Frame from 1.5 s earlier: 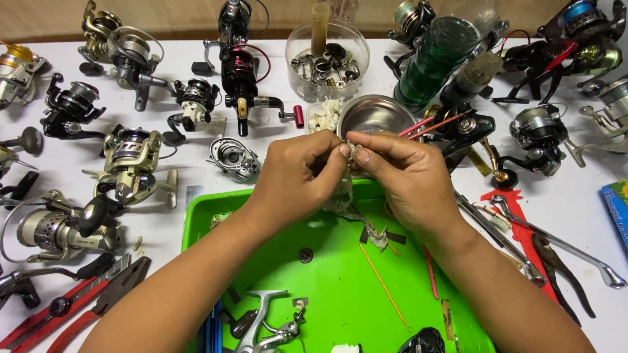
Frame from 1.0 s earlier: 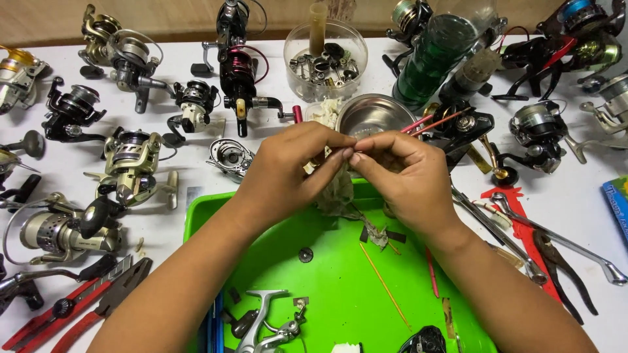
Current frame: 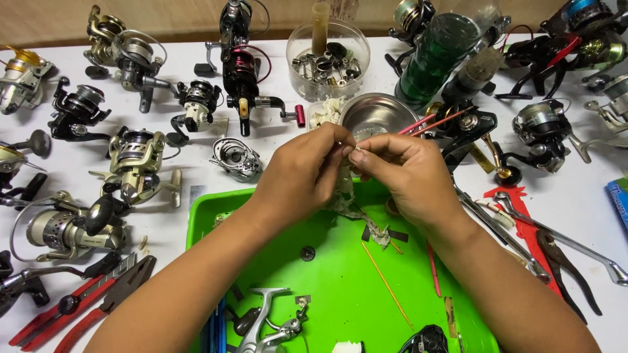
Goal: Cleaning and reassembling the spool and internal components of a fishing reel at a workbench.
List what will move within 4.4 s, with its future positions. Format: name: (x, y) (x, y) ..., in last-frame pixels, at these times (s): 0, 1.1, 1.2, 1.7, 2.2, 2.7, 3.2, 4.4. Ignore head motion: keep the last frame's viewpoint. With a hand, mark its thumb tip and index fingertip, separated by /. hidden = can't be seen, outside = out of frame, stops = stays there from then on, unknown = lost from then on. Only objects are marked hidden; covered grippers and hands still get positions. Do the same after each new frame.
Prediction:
left hand: (342, 147)/(352, 146) (338, 144)/(346, 146) (341, 144)/(350, 144) (341, 144)/(349, 144) (343, 145)/(351, 148) (342, 143)/(349, 145) (337, 141)/(347, 144) (330, 136)/(338, 135)
right hand: (356, 156)/(354, 148) (348, 165)/(349, 164) (351, 159)/(351, 157) (350, 160)/(344, 160) (355, 159)/(349, 165) (357, 154)/(353, 158) (356, 149)/(349, 154) (356, 148)/(352, 150)

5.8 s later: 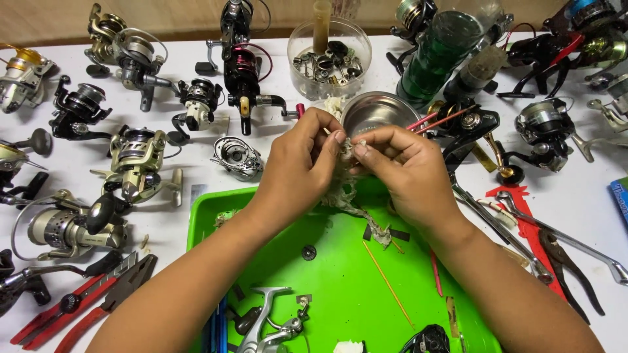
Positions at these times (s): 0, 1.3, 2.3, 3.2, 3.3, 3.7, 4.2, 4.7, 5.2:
thin metal reel pin: (334, 135) hidden (351, 147) (346, 141) (350, 144) (348, 140) (350, 140) stops
left hand: (336, 134)/(341, 133) (347, 142)/(350, 145) (345, 140)/(348, 145) (338, 136)/(342, 139) (342, 139)/(346, 142) (340, 135)/(343, 138) (344, 138)/(349, 143) (343, 134)/(350, 141) (345, 139)/(350, 136)
right hand: (359, 147)/(355, 137) (355, 153)/(353, 149) (355, 155)/(353, 154) (363, 144)/(362, 141) (360, 146)/(360, 140) (369, 141)/(361, 140) (357, 151)/(351, 148) (360, 146)/(353, 145) (366, 142)/(362, 140)

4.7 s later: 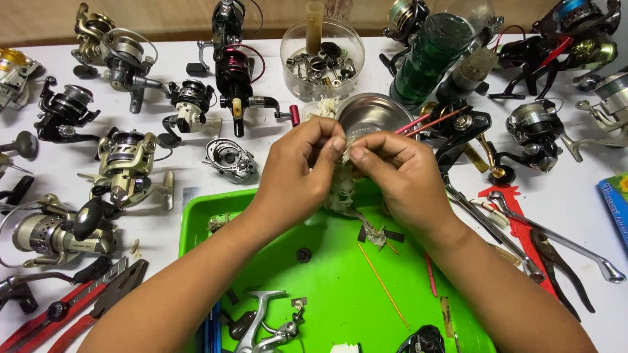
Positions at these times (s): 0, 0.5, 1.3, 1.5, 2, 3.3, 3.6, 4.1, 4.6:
left hand: (338, 138)/(345, 144) (340, 142)/(345, 139) (349, 146)/(346, 142) (349, 141)/(348, 144) (346, 142)/(346, 146) (345, 142)/(345, 147) (341, 142)/(342, 146) (339, 137)/(341, 142) (333, 131)/(336, 135)
right hand: (356, 150)/(348, 149) (361, 145)/(357, 143) (363, 147)/(358, 145) (357, 148)/(351, 148) (356, 154)/(352, 153) (356, 149)/(349, 147) (354, 150)/(349, 147) (353, 152)/(347, 150) (363, 144)/(360, 138)

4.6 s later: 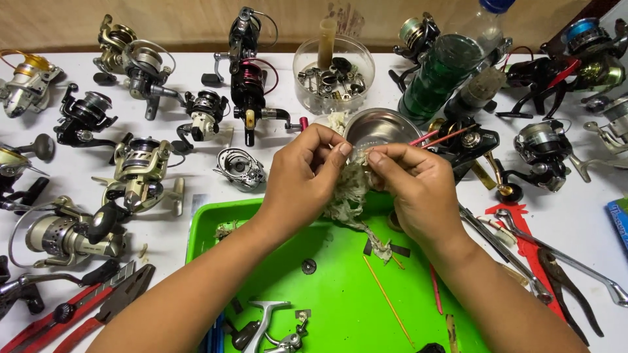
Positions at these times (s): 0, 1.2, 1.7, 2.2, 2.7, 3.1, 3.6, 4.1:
dirty white rag: (349, 194) (345, 197) (345, 193) (343, 199) (340, 201) (341, 199) (336, 193) (336, 193)
thin metal reel pin: (348, 148) (353, 157) (351, 151) (355, 158) (346, 154) (350, 159) (346, 141) (358, 164)
tiny metal washer: hidden hidden (328, 238) (328, 238) (328, 238) (328, 238) (332, 239) (363, 167)
left hand: (342, 145)/(344, 149) (345, 152)/(348, 156) (345, 151)/(346, 147) (346, 156)/(348, 156) (343, 148)/(343, 146) (346, 151)/(347, 150) (338, 146)/(345, 130) (354, 169)/(367, 142)
right hand: (371, 158)/(368, 153) (363, 165)/(361, 161) (369, 158)/(367, 148) (364, 162)/(361, 151) (351, 177)/(346, 161) (359, 168)/(353, 167) (344, 235)/(341, 235) (366, 166)/(361, 160)

